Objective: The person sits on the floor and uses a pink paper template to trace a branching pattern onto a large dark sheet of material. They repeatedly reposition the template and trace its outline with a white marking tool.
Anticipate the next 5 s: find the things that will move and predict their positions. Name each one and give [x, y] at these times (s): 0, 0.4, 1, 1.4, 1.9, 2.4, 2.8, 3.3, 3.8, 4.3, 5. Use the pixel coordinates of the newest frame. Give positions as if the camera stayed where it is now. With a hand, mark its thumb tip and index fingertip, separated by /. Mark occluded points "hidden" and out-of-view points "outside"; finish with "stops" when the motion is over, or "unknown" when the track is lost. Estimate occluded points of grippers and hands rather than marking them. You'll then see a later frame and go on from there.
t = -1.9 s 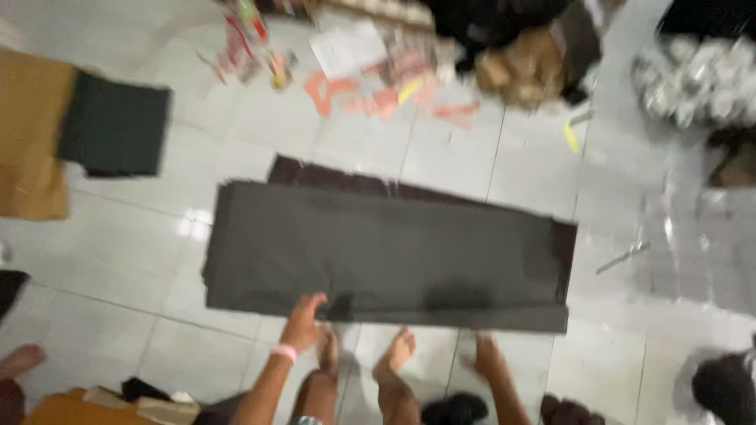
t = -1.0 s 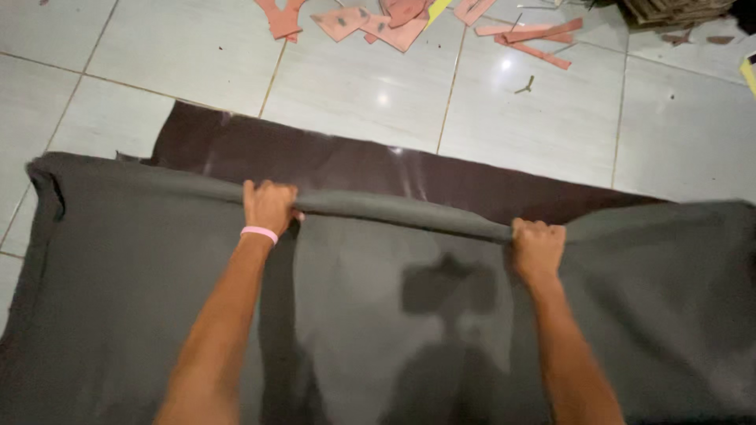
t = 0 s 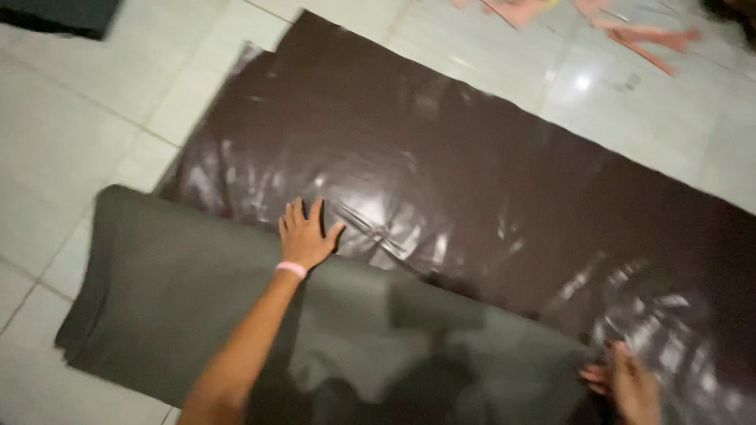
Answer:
large glossy brown sheet with gray backing: [402, 248] [383, 53] stops
left hand: [344, 222]/[316, 194] [341, 215]/[314, 182] [315, 175]/[297, 150] [276, 150]/[267, 127] [273, 141]/[265, 128] outside outside outside outside outside outside
right hand: [621, 342]/[609, 345] [648, 273]/[685, 283] [665, 261]/[712, 248] [416, 81]/[435, 56] outside outside outside outside outside outside outside

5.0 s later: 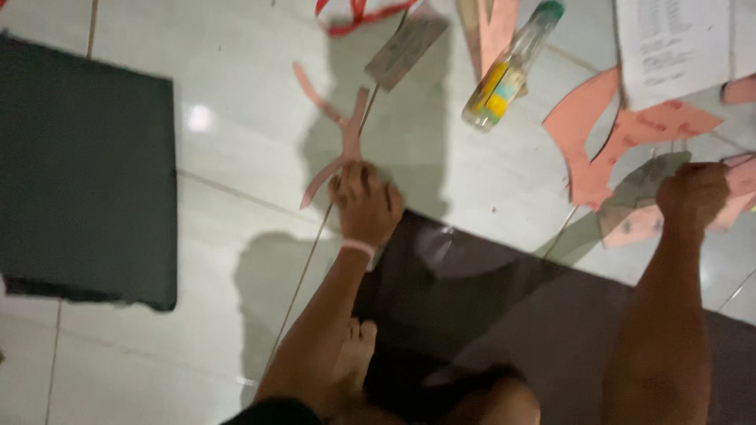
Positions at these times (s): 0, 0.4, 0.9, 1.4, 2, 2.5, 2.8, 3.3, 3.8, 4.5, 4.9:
pink branching paper template: [351, 139] [353, 152] [358, 196] [392, 270] [399, 323] [378, 314] [389, 294] [379, 273] [379, 276] [402, 285] [412, 287]
thin silver marking pen: [709, 171] [588, 392] [548, 377] [517, 376] [440, 335] [436, 330] [432, 337] [405, 326] [414, 330] [425, 323] [432, 320]
left hand: [389, 188]/[369, 169] [324, 206]/[312, 197] [310, 236]/[305, 227] [349, 303]/[347, 298] [345, 309]/[351, 296] [416, 260]/[424, 259] [326, 276]/[329, 274] [330, 297]/[329, 288] [356, 307]/[352, 287] [407, 251]/[414, 253] [322, 278]/[328, 276]
right hand: [688, 169]/[712, 172] [594, 383]/[596, 377] [548, 373]/[553, 359] [526, 368]/[520, 360] [437, 332]/[445, 317] [423, 334]/[433, 314] [419, 329]/[430, 316] [391, 322]/[401, 308] [391, 343]/[401, 317] [422, 317]/[441, 294] [422, 314]/[430, 298]

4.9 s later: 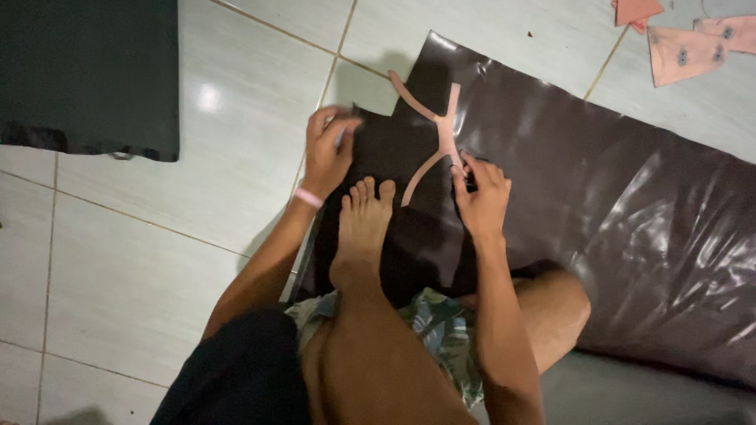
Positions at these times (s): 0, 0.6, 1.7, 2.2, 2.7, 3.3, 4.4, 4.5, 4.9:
pink branching paper template: [445, 135] [466, 138] [457, 140] [456, 139] [454, 135] [453, 133] [455, 149] stops
thin silver marking pen: [465, 169] hidden hidden hidden hidden hidden [398, 159] [390, 188] [387, 201]
left hand: [352, 128]/[359, 122] [349, 139]/[351, 128] [401, 104]/[421, 75] [394, 177]/[440, 101] [385, 176]/[441, 103] [386, 174]/[439, 100] [402, 190]/[429, 176] [404, 191]/[430, 174] [408, 193]/[437, 174]
right hand: [453, 172]/[462, 154] [454, 182]/[471, 157] [442, 185]/[461, 153] [440, 186]/[459, 153] [441, 184]/[458, 153] [438, 182]/[457, 151] [405, 173]/[388, 166] [395, 188]/[384, 184] [394, 194]/[379, 198]

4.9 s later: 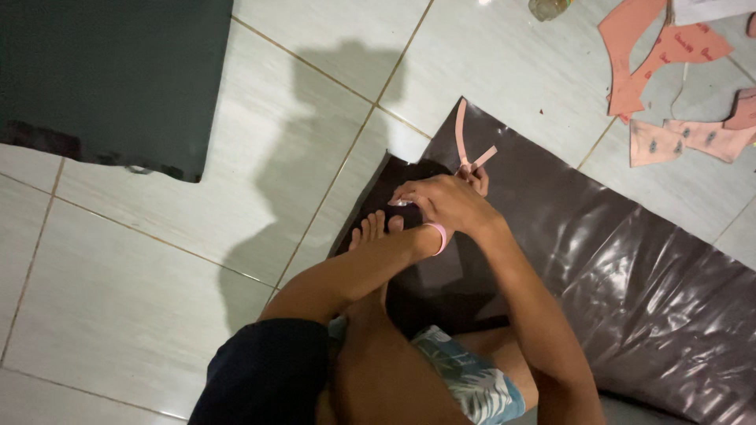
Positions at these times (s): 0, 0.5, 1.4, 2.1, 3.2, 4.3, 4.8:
pink branching paper template: [465, 169] [467, 157] [469, 164] [468, 161] [511, 159] hidden hidden
thin silver marking pen: [399, 202] [536, 179] [400, 194] [471, 160] [600, 84] stops
thin silver marking pen: hidden hidden hidden hidden hidden outside [753, 285]
small pink spotted pattern piece: [653, 144] [653, 144] [653, 144] [653, 144] [679, 163] [651, 132] [651, 132]
left hand: [415, 197]/[445, 185] [443, 181]/[469, 156] [417, 188]/[453, 181] [420, 182]/[461, 174] [487, 164]/[527, 149] [659, 108]/[691, 73] [652, 108]/[681, 75]
right hand: [414, 198]/[397, 199] [554, 185]/[544, 181] [420, 199]/[407, 191] [484, 165]/[474, 150] [680, 166]/[726, 172] [755, 252]/outside [739, 283]/[733, 286]

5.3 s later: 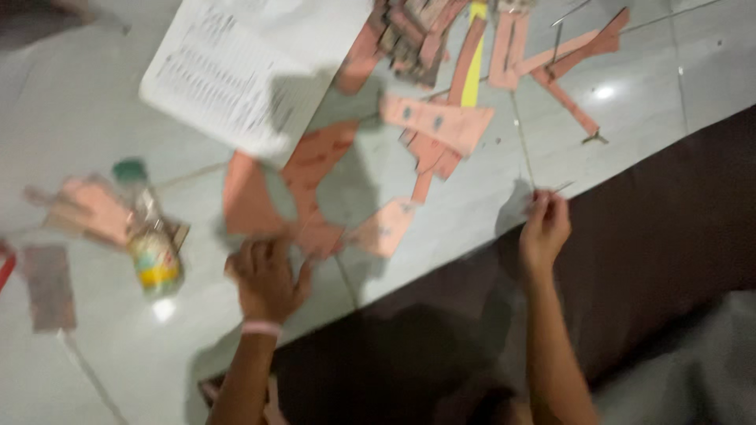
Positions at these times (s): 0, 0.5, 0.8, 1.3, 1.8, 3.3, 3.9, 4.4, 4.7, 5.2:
pink branching paper template: [236, 396] [236, 396] [286, 418] outside [270, 416] [217, 410] [250, 416] [250, 416] [250, 416] outside
thin silver marking pen: [558, 190] [407, 418] outside outside outside [328, 342] [286, 343] [250, 345] stops
thin silver marking pen: [556, 44] hidden hidden hidden hidden hidden [552, 85] [560, 75] [411, 286] outside
left hand: [308, 265]/[284, 239] outside/[214, 415] outside outside outside [280, 419]/[271, 398] [381, 323]/[371, 293] [383, 320]/[377, 293] [381, 307]/[371, 278] outside
right hand: [542, 198]/[539, 196] [427, 379]/[423, 365] outside outside outside [399, 282]/[381, 275] [559, 101]/[578, 89] [571, 75]/[561, 73] [478, 236]/[469, 239] [367, 404]/[359, 394]

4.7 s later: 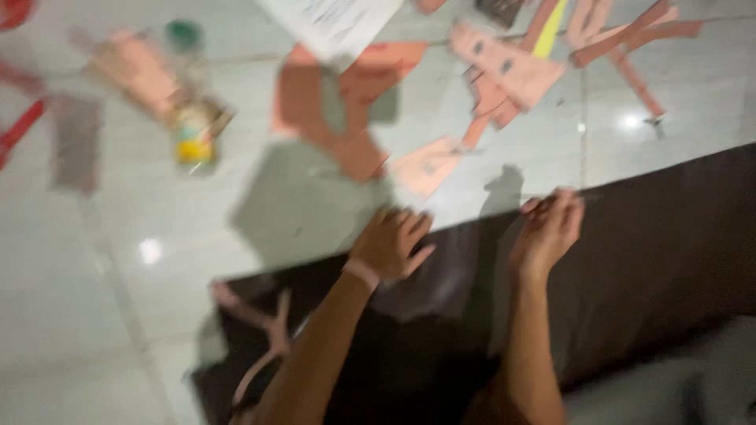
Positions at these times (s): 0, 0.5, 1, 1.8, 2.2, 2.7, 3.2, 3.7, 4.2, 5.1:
pink branching paper template: [278, 335] [257, 352] [246, 358] [274, 319] [259, 335] [239, 360] [258, 346] [256, 349] [260, 343] [260, 342]
thin silver marking pen: [555, 198] [394, 339] [232, 376] [224, 421] [238, 370] [175, 333] [181, 322] [189, 315] [195, 318] [232, 323]
left hand: [430, 246]/[427, 213] [248, 391]/[253, 343] [243, 373]/[251, 338] [273, 378]/[307, 338] [250, 390]/[312, 341] [235, 408]/[294, 342] [269, 350]/[268, 333] [271, 351]/[270, 333] [268, 346]/[271, 328] [261, 340]/[273, 322]
right hand: [568, 192]/[554, 194] [403, 335]/[391, 325] [253, 387]/[244, 368] [238, 418]/[225, 423] [256, 380]/[240, 376] [181, 330]/[175, 330] [188, 322]/[187, 316] [197, 314]/[198, 308] [203, 318]/[202, 311] [243, 324]/[240, 317]

